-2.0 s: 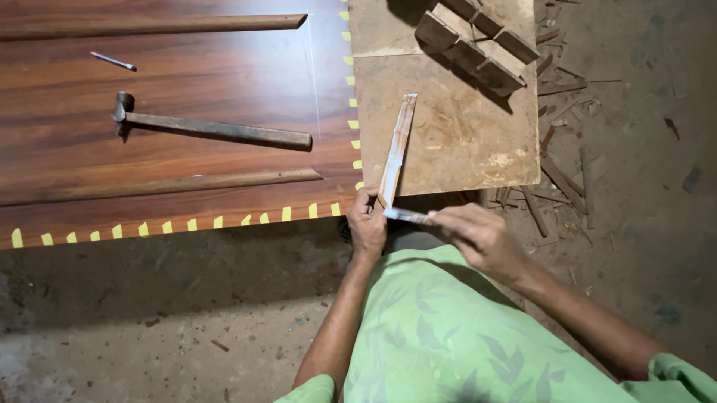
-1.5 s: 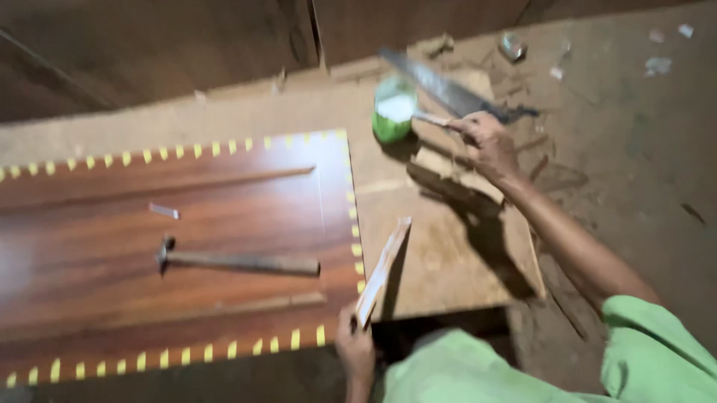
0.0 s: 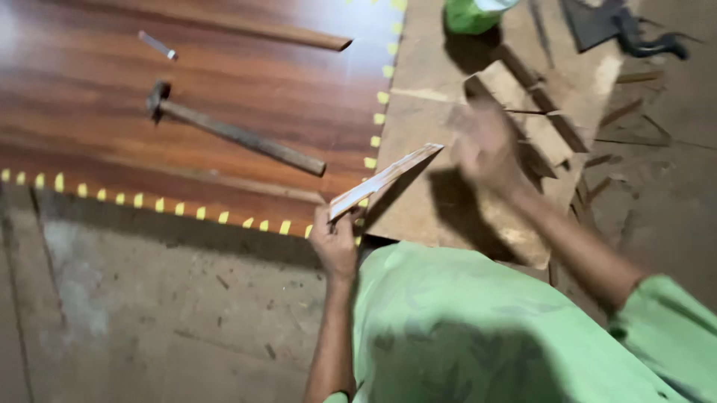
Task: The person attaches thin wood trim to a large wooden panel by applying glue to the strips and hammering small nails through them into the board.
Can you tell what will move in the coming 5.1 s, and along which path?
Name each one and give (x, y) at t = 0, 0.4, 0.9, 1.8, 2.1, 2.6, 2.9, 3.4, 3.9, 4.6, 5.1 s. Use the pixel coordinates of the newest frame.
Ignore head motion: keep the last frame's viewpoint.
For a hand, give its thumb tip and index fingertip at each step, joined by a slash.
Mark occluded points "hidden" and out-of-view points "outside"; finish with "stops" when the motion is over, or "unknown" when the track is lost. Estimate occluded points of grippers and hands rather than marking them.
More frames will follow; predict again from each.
short mitered wood trim strip: (384, 179) (382, 175) (382, 184) (384, 182) (392, 191) (388, 186) (384, 179) (381, 178) (383, 179) (331, 241) (302, 266)
left hand: (344, 214)/(347, 207) (338, 208)/(340, 201) (338, 217)/(338, 209) (338, 220)/(340, 214) (348, 233)/(345, 224) (347, 226)/(343, 223) (340, 215)/(342, 214) (334, 212)/(337, 209) (341, 209)/(336, 205) (305, 229)/(330, 239) (296, 239)/(311, 249)
right hand: (461, 136)/(457, 108) (378, 223)/(376, 176) (392, 221)/(385, 185) (398, 223)/(394, 184) (429, 189)/(424, 152) (425, 200)/(409, 161) (381, 225)/(372, 186) (406, 220)/(399, 177) (396, 184)/(389, 135) (331, 260)/(361, 188) (299, 276)/(348, 224)

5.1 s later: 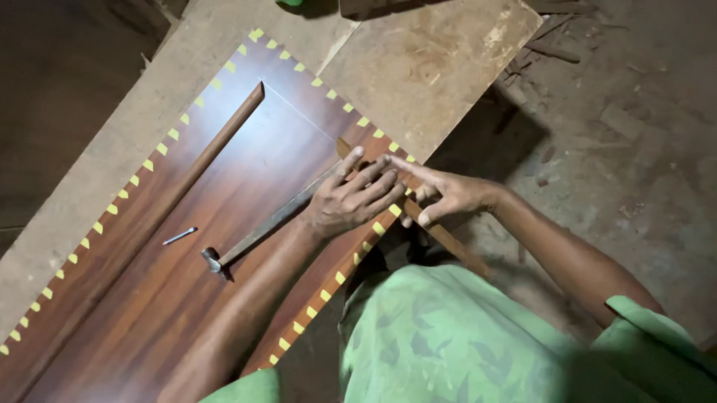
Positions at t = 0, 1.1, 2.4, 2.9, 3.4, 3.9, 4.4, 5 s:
short mitered wood trim strip: (412, 208) (349, 124) (320, 137) (317, 139) (315, 138) (316, 141) (321, 139) (326, 135)
wooden-handled hammer: (280, 216) (280, 210) (282, 232) stops
left hand: (384, 194)/(400, 182) (313, 184)/(310, 166) (316, 145)/(312, 121) (313, 147)/(311, 122) (311, 147)/(308, 122) (307, 148)/(307, 124) (318, 151)/(311, 121) (329, 147)/(326, 123)
right hand: (421, 220)/(399, 156) (379, 167)/(385, 144) (349, 171)/(351, 151) (346, 174)/(347, 151) (374, 169)/(376, 151) (391, 197)/(388, 182) (359, 109)/(353, 98) (281, 149)/(288, 143)

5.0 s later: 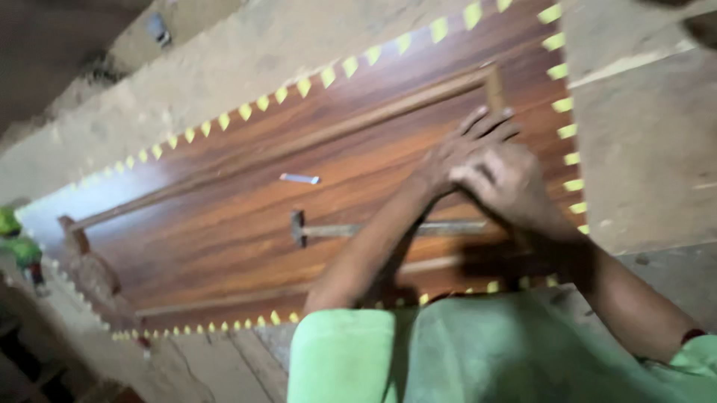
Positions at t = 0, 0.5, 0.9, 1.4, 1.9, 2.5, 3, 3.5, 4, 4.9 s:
short mitered wood trim strip: (506, 157) (514, 170) (510, 174) (505, 174) (505, 173) (505, 173) (499, 171) (506, 176) stops
wooden-handled hammer: (392, 229) (415, 239) (525, 264) (530, 155) (526, 155) (526, 155) (581, 238) (563, 296) (550, 291) (556, 360)
left hand: (500, 173)/(518, 144) (510, 177)/(530, 142) (493, 182)/(514, 153) (487, 187)/(502, 159) (487, 188)/(501, 160) (487, 187)/(502, 158) (478, 192)/(493, 161) (484, 192)/(503, 167) (496, 194)/(505, 157) (504, 189)/(501, 157)
right hand: (462, 175)/(472, 171) (391, 253)/(391, 234) (537, 291)/(536, 282) (532, 178)/(544, 144) (531, 182)/(540, 149) (531, 180)/(540, 150) (555, 260)/(599, 246) (544, 307)/(578, 291) (543, 309)/(567, 283) (536, 361)/(561, 349)

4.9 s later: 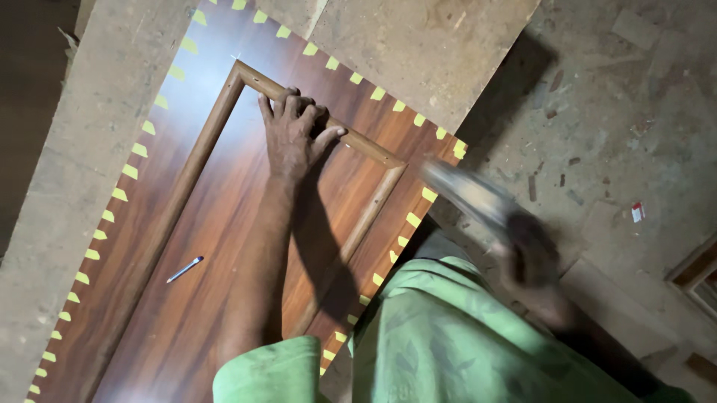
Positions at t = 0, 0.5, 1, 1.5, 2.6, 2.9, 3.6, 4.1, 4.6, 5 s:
wooden-handled hammer: (493, 218) (500, 228) (443, 202) (450, 189) (326, 94) (337, 101) (346, 98) (418, 135) (441, 130) (449, 127)
left hand: (345, 132)/(322, 113) (346, 131)/(323, 112) (344, 130)/(324, 113) (342, 132)/(327, 114) (335, 122)/(321, 103) (337, 124)/(326, 105) (322, 112)/(315, 87) (288, 103)/(283, 83) stops
right hand: (485, 234)/(487, 206) (462, 221)/(464, 201) (458, 230)/(453, 201) (466, 220)/(465, 191) (365, 115)/(348, 90) (361, 118)/(341, 91) (366, 120)/(348, 84) (426, 163)/(417, 138) (424, 159)/(423, 152) (432, 155)/(424, 140)

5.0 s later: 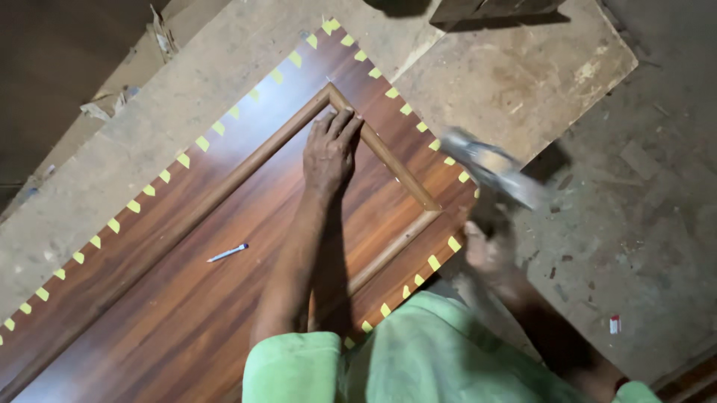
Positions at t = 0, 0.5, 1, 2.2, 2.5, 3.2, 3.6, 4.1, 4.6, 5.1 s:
wooden-handled hammer: (488, 196) (426, 180) (387, 139) (466, 257) (474, 231) (487, 122) stops
left hand: (359, 132)/(359, 117) (342, 128)/(340, 114) (300, 126)/(296, 110) (310, 157)/(305, 138) (311, 150)/(308, 137) (368, 159)/(355, 129) (397, 214)/(394, 187) (395, 214)/(388, 183) (396, 238)/(396, 213) (411, 232)/(401, 200)
right hand: (469, 215)/(466, 200) (438, 206)/(435, 175) (392, 155)/(381, 122) (481, 290)/(484, 263) (489, 263)/(495, 235) (387, 98)/(370, 80) (364, 98)/(334, 87) (431, 180)/(405, 168) (409, 201)/(398, 190) (450, 240)/(450, 206)

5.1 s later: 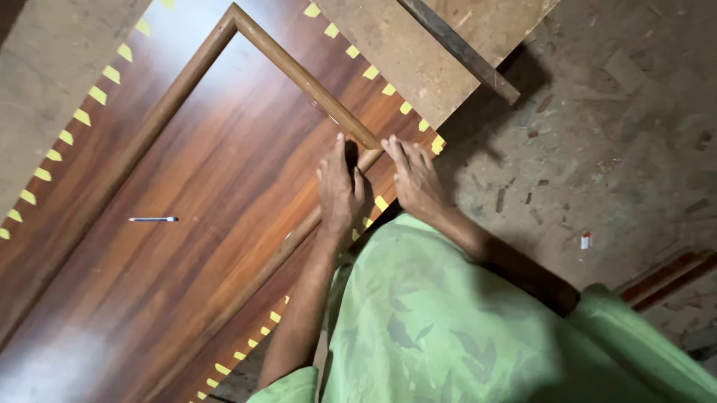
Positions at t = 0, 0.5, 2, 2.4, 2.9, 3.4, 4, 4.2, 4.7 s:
wooden-handled hammer: (448, 37) (448, 37) (445, 37) (409, 133) (432, 23) (439, 16) hidden hidden hidden
small white and blue pen: (154, 219) (154, 219) (154, 219) (154, 219) (143, 213) (210, 285) outside outside outside
left hand: (356, 170)/(340, 137) (292, 78)/(246, 54) (214, 104)/(165, 84) (155, 226)/(163, 218) (154, 208)/(96, 211) (222, 284)/(192, 279) outside outside outside
right hand: (399, 175)/(395, 138) (391, 137)/(391, 97) (441, 51)/outside (409, 153)/(422, 105) (416, 1)/outside (305, 133)/(290, 79) (260, 259)/(241, 237) (204, 356)/(170, 358) outside

